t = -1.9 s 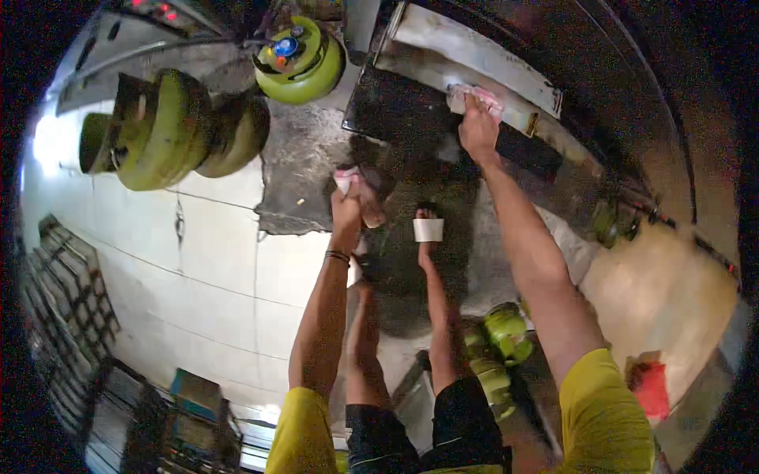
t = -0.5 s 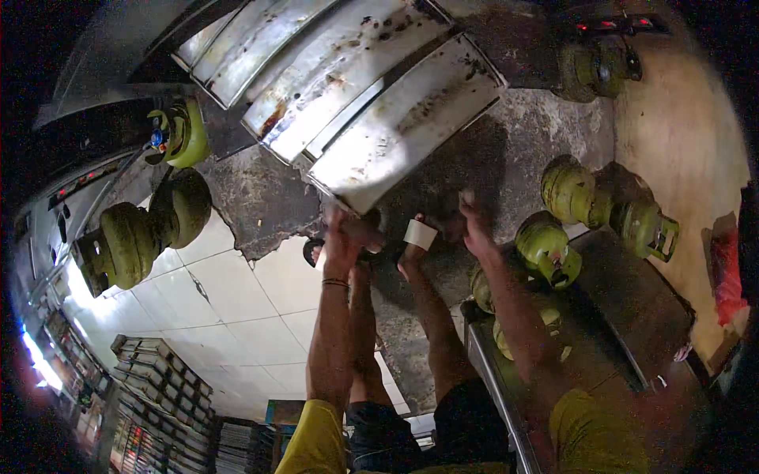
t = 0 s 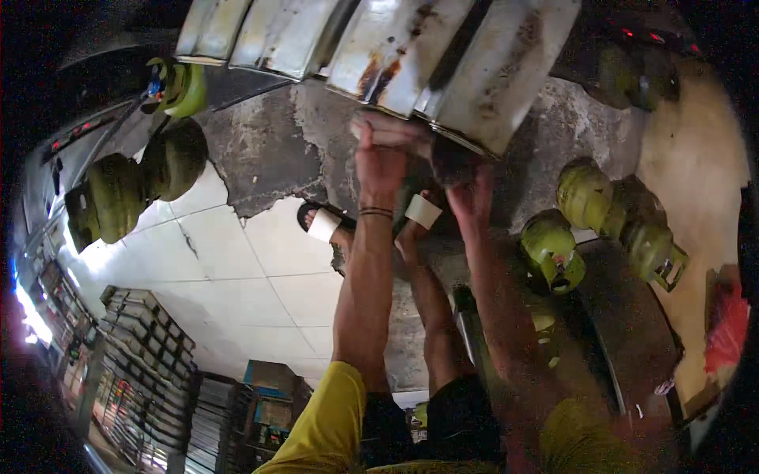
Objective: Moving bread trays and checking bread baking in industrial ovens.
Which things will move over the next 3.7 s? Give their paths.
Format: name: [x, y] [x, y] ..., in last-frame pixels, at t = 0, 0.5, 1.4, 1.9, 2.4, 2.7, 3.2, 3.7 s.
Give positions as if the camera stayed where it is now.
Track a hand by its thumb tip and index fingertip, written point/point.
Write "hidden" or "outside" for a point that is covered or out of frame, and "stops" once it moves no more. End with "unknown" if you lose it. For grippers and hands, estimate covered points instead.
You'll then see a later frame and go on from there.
folded pink cloth pad: [389, 130] [278, 185] [308, 129] [357, 187] [370, 228] [413, 207] [371, 199] [331, 192]
folded pink-grey cloth pad: [455, 161] [531, 121] [482, 149] [513, 155] [443, 110] [462, 109] [445, 219] [460, 202]
tray of four lidded metal loaf tins: [385, 53] [412, 47] [433, 48] [439, 62] [349, 85] [313, 86] [354, 98] [415, 81]
left hand: [372, 125]/[383, 119] [262, 186]/[271, 171] [299, 128]/[307, 124] [369, 196]/[374, 186] [356, 229]/[361, 216] [411, 213]/[418, 206] [310, 201]/[315, 188] [330, 200]/[332, 184]
right hand: [483, 167]/[477, 151] [551, 124]/[548, 113] [505, 145]/[494, 130] [511, 138]/[509, 132] [468, 112]/[464, 105] [473, 118]/[466, 112] [461, 211]/[447, 207] [461, 189]/[453, 179]

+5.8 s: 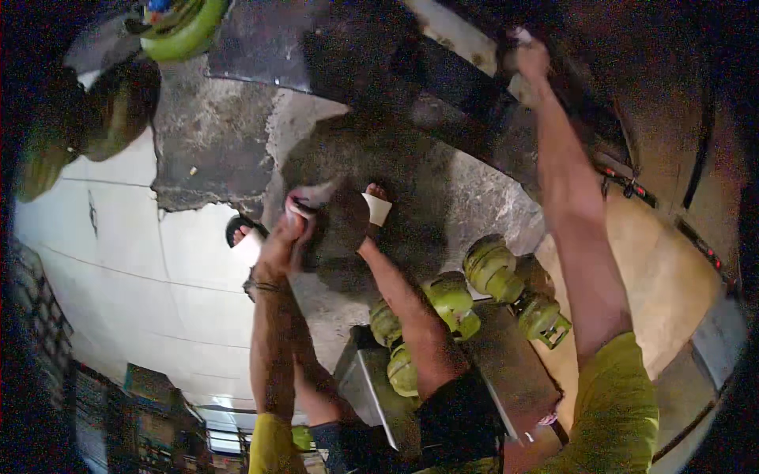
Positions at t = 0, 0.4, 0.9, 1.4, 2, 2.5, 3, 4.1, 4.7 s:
folded pink cloth pad: [306, 213] [299, 201] [236, 204] [274, 159] [348, 125] [286, 170] [241, 157] [300, 139] [196, 159]
folded pink-grey cloth pad: [518, 45] [462, 104] [374, 142] [324, 219] [416, 216] [426, 186] [375, 223] [388, 270] [401, 163]
tray of lidded loaf tins, one browned: hidden [516, 99] [448, 118] [349, 50] [352, 46] [347, 100] [379, 110] [316, 63] [272, 70]
left hand: [291, 217]/[301, 206] [294, 211]/[307, 207] [215, 200]/[236, 195] [262, 162]/[268, 145] [343, 123]/[353, 129] [293, 163]/[292, 156] [229, 161]/[233, 153] [277, 144]/[288, 118] [206, 153]/[215, 141]
right hand: [513, 58]/[513, 51] [451, 114]/[455, 98] [370, 145]/[369, 129] [343, 229]/[345, 217] [440, 229]/[431, 215] [426, 192]/[425, 180] [381, 213]/[382, 204] [396, 249]/[387, 240] [422, 170]/[413, 158]

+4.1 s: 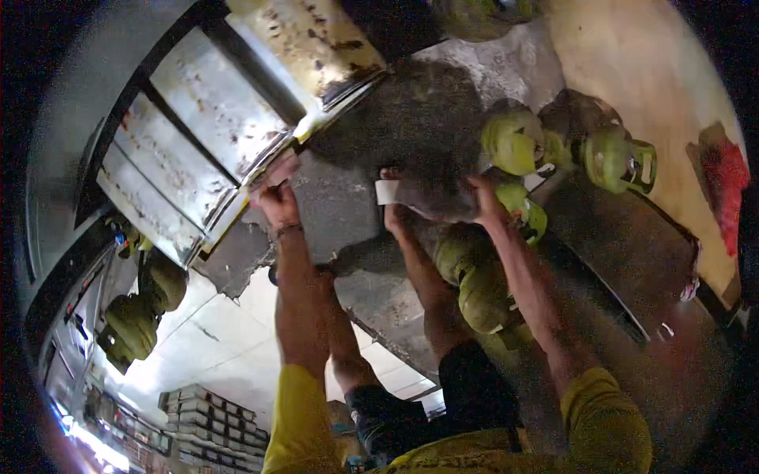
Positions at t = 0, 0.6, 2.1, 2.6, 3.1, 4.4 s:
folded pink cloth pad: [275, 171] [234, 248] [247, 232] [234, 186] [310, 245] [257, 153]
folded pink-grey cloth pad: [439, 196] [366, 106] hidden hidden [375, 123] [517, 193]
tray of lidded loaf tins, one browned: [231, 118] [220, 149] [293, 129] [335, 111] [366, 45] hidden
steel oven door with window: [148, 187] [148, 187] [148, 187] [148, 187] [148, 187] [252, 72]
left hand: [264, 191]/[252, 169] [237, 238]/[234, 226] [264, 234]/[263, 221] [238, 201]/[225, 179] [288, 269]/[284, 260] [241, 164]/[245, 146]
right hand: [430, 172]/[417, 172] [386, 93]/[371, 93] [426, 177]/[421, 168] [405, 181]/[399, 176] [390, 119]/[387, 116] [527, 181]/[516, 173]

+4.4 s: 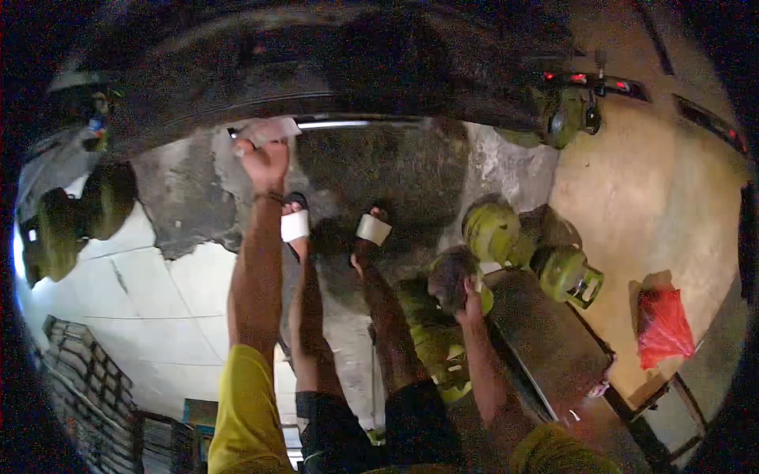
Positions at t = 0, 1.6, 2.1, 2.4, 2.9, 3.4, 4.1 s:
folded pink cloth pad: [267, 132] [269, 341] [278, 401] [302, 393] [347, 403] [339, 376] [357, 299]
folded pink-grey cloth pad: [453, 277] [210, 252] [178, 336] [185, 331] [209, 393] [267, 394] [324, 372]
steel oven door with window: [326, 77] [195, 108] hidden hidden hidden hidden hidden
steel oven door with window and bar handle: hidden [379, 457] [379, 457] [379, 457] [379, 457] [379, 457] [374, 376]
left hand: [249, 133]/[261, 120] [279, 363]/[262, 355] [298, 410]/[281, 403] [310, 397]/[306, 395] [367, 409]/[357, 404] [354, 377]/[348, 370] [361, 311]/[373, 294]
right hand: [466, 271]/[460, 262] [205, 189]/[182, 247] [198, 346]/[188, 349] [163, 333]/[172, 339] [192, 404]/[207, 404] [262, 406]/[274, 400] [325, 369]/[324, 362]

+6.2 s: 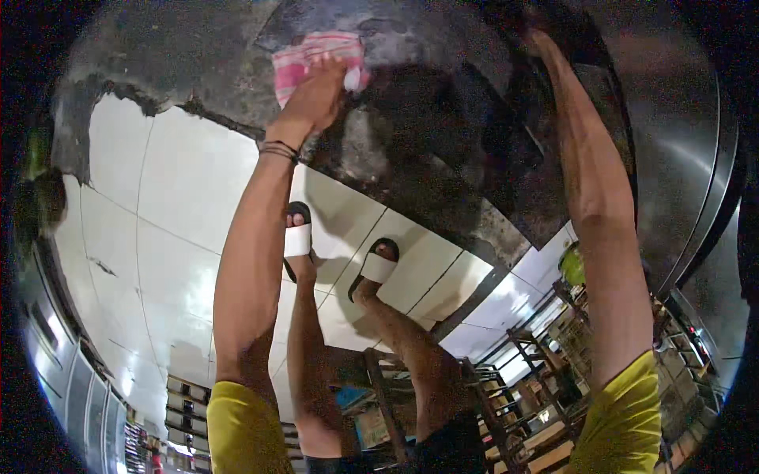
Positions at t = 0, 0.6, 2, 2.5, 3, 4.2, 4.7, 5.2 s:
folded pink cloth pad: [318, 65] [344, 64] [241, 123] [250, 98] [259, 155] [267, 115] [349, 82] [368, 130]
folded pink-grey cloth pad: [499, 135] [538, 79] [362, 154] [372, 131] [408, 176] [504, 222] [490, 184] [503, 208]
tray of stained lidded loaf tins: hidden [498, 12] [363, 39] [379, 30] [353, 25] [460, 107] [511, 115] [519, 118]
left hand: [327, 93]/[339, 64] [325, 43]/[335, 42] [227, 98]/[244, 95] [243, 63]/[261, 62] [264, 147]/[277, 140] [245, 102]/[257, 98] [343, 80]/[351, 81] [368, 128]/[372, 131]
right hand: [590, 186]/[579, 184] [519, 86]/[520, 62] [365, 164]/[374, 143] [373, 134]/[380, 123] [391, 178]/[396, 169] [509, 225]/[516, 224] [500, 191]/[505, 192] [513, 208]/[513, 216]

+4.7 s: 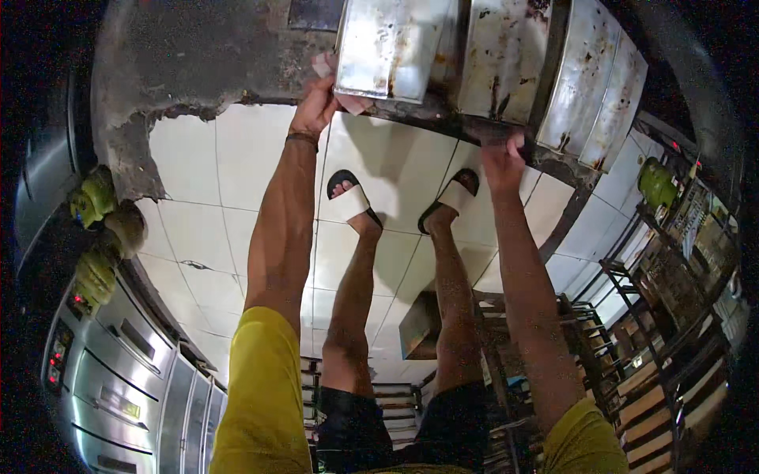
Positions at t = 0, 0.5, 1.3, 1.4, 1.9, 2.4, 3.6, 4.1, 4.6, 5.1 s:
folded pink cloth pad: [338, 85] [370, 121] [343, 188] [359, 178] [311, 188] [227, 124] [313, 48] [301, 174] [369, 132] [376, 157]
folded pink-grey cloth pad: [498, 134] [518, 153] [448, 105] [451, 86] [444, 169] hidden [489, 62] outside outside [595, 31]
tray of stained lidded loaf tins: [492, 65] [501, 66] [366, 64] [339, 53] [324, 60] [372, 86] [458, 20] hidden hidden hidden
left hand: [332, 85]/[339, 83] [370, 119]/[375, 121] [332, 197]/[331, 182] [348, 188]/[354, 170] [332, 184]/[332, 170] [235, 131]/[236, 118] [296, 60]/[301, 53] [273, 194]/[287, 174] [337, 151]/[347, 134] [364, 157]/[378, 150]
right hand: [510, 138]/[514, 137] [527, 150]/[529, 158] [458, 103]/[459, 94] [455, 76]/[456, 67] [462, 181]/[455, 168] [369, 195]/[369, 184] [516, 86]/[522, 88] outside [611, 19]/[598, 19] [571, 41]/[576, 26]

